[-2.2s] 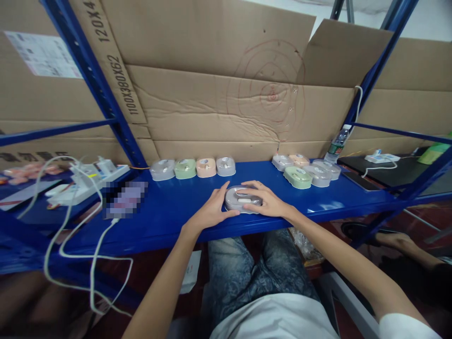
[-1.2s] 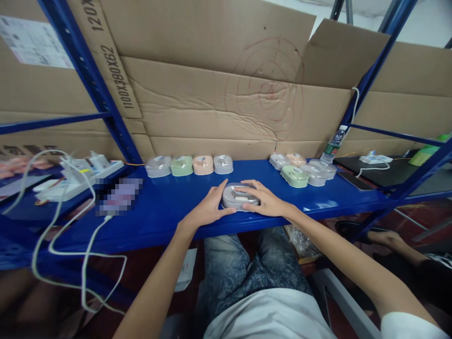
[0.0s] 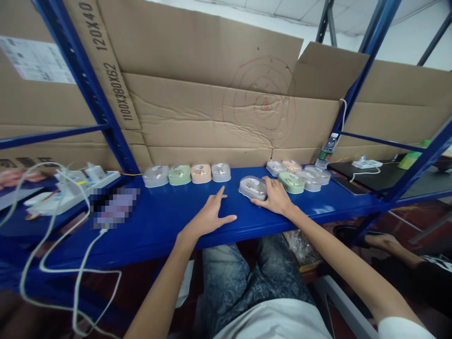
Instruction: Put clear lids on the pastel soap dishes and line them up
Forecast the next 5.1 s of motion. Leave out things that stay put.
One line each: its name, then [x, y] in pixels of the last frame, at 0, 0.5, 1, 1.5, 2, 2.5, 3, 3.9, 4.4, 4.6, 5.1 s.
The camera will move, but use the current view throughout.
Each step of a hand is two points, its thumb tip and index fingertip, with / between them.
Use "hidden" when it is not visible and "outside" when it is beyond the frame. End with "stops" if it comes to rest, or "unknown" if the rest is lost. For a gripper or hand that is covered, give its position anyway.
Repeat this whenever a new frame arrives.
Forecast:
lavender soap dish with clear lid: [253, 187] [255, 179] [261, 170] stops
lavender soap dish: [221, 173] [221, 173] [221, 173] [221, 173] [235, 206] [235, 206] [235, 206] [247, 183] [231, 205] stops
clear oval lid: [221, 169] [221, 169] [221, 169] [221, 169] [235, 199] [244, 184] stops
right hand: [253, 200]/[261, 179] [261, 193]/[255, 180] [259, 179]/[260, 167] [222, 187]/[222, 172] [241, 218]/[238, 198] [247, 193]/[244, 179] [241, 210]/[236, 189] [256, 185]/[249, 184] [238, 213]/[231, 200] stops

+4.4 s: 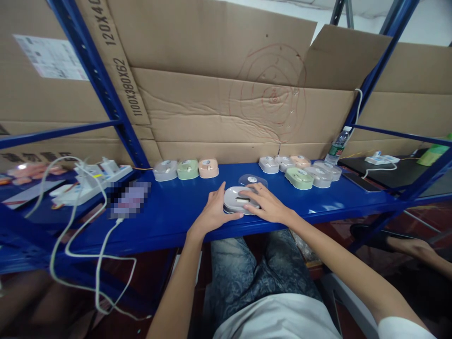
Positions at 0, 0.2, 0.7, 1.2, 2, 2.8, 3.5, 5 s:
lavender soap dish: [239, 200] [239, 200] [240, 200] [243, 200] [241, 201] [242, 201] [242, 201] [279, 178]
clear oval lid: [252, 180] [252, 180] [252, 180] [254, 182] [241, 195] [242, 197] [242, 196] [279, 174]
left hand: [243, 214]/[227, 181] [243, 214]/[226, 182] [244, 214]/[229, 183] [243, 211]/[228, 183] [242, 211]/[224, 182] [241, 212]/[231, 187] [241, 212]/[231, 187] [242, 211]/[235, 193]
right hand: [244, 208]/[238, 194] [244, 208]/[239, 195] [245, 205]/[239, 193] [258, 192]/[254, 180] [249, 206]/[240, 193] [251, 213]/[241, 196] [251, 217]/[241, 196] [279, 188]/[283, 171]

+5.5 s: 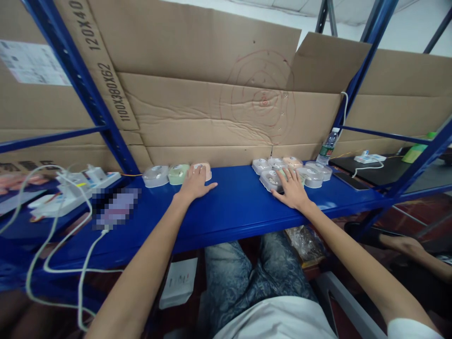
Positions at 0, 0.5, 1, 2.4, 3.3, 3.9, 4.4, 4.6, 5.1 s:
peach soap dish: [203, 172] [218, 189] [225, 200] [226, 205] [229, 192] [229, 196] [226, 205] stops
clear oval lid: [203, 168] [218, 184] [225, 195] [235, 182] stops
left hand: [218, 184]/[209, 169] [228, 198]/[227, 186] [223, 203]/[219, 185] [225, 218]/[216, 190] [227, 218]/[215, 188] [227, 219]/[211, 188] [225, 218]/[213, 190] stops
right hand: [272, 190]/[277, 171] [254, 204]/[253, 181] [230, 212]/[230, 194] [230, 217]/[224, 193] [234, 195]/[232, 187] [234, 197]/[233, 189] [232, 216]/[227, 198] stops

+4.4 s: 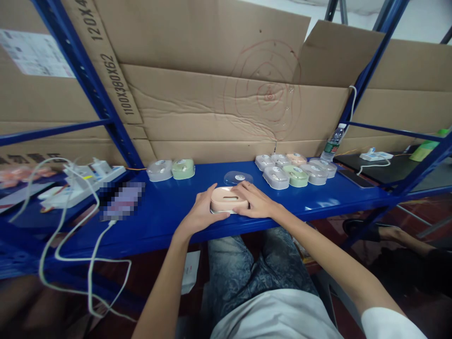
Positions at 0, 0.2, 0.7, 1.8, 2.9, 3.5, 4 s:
peach soap dish: [229, 200] [229, 200] [229, 200] [230, 200] [229, 200] [236, 185] [249, 165]
clear oval lid: [239, 178] [239, 178] [239, 178] [231, 193] [229, 196] [236, 182] [249, 161]
right hand: [234, 211]/[230, 193] [236, 211]/[231, 194] [234, 211]/[230, 192] [241, 198]/[233, 185] [236, 208]/[226, 195] [237, 198]/[241, 179] [244, 170]/[253, 159]

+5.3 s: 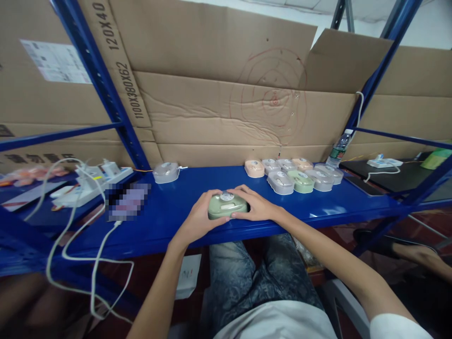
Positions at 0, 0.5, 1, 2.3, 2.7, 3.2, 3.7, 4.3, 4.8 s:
green soap dish: [227, 206] [228, 206] [229, 205] [233, 188] [229, 203] stops
clear oval lid: [227, 199] [238, 181] [239, 183] hidden [242, 183] [242, 183] [242, 184] [232, 186] [230, 198]
left hand: [229, 214]/[223, 194] [230, 218]/[215, 184] [230, 217]/[220, 189] [231, 218]/[216, 186] [231, 217]/[214, 187] [231, 217]/[215, 187] [230, 216]/[217, 187] [230, 216]/[214, 183] [229, 216]/[213, 185]
right hand: [233, 218]/[226, 190] [241, 186]/[243, 176] [242, 189]/[241, 177] [240, 194]/[236, 183] [234, 210]/[229, 194] [235, 208]/[228, 192] [245, 191]/[243, 185] [243, 191]/[236, 180] [235, 210]/[225, 197]

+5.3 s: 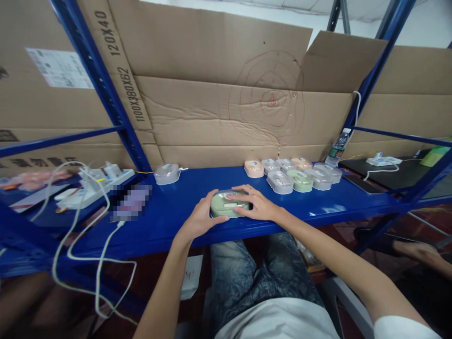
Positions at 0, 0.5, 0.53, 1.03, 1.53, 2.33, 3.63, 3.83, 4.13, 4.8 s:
green soap dish: [230, 205] [246, 195] [250, 193] [258, 184] stops
clear oval lid: [230, 199] [246, 190] [250, 188] [258, 179] stops
lavender soap dish: [167, 174] [167, 174] [167, 174] [167, 174] [169, 174] [215, 212] [221, 210] [220, 211] [221, 209] [221, 192]
clear oval lid: [167, 169] [167, 169] [167, 169] [167, 169] [169, 169] [215, 205] [222, 182] stops
left hand: [229, 215]/[219, 190] [229, 215]/[217, 188] [229, 215]/[218, 188] [228, 211]/[220, 190] [186, 178]/[176, 168] [212, 217]/[209, 209] [217, 223]/[209, 195] stops
right hand: [235, 211]/[226, 197] [247, 210]/[245, 188] [249, 208]/[247, 187] [253, 191]/[261, 177] [252, 193]/[258, 174] [221, 224]/[215, 194] [218, 193]/[217, 182] [224, 224]/[216, 200] [224, 219]/[218, 201] [231, 193]/[226, 189]

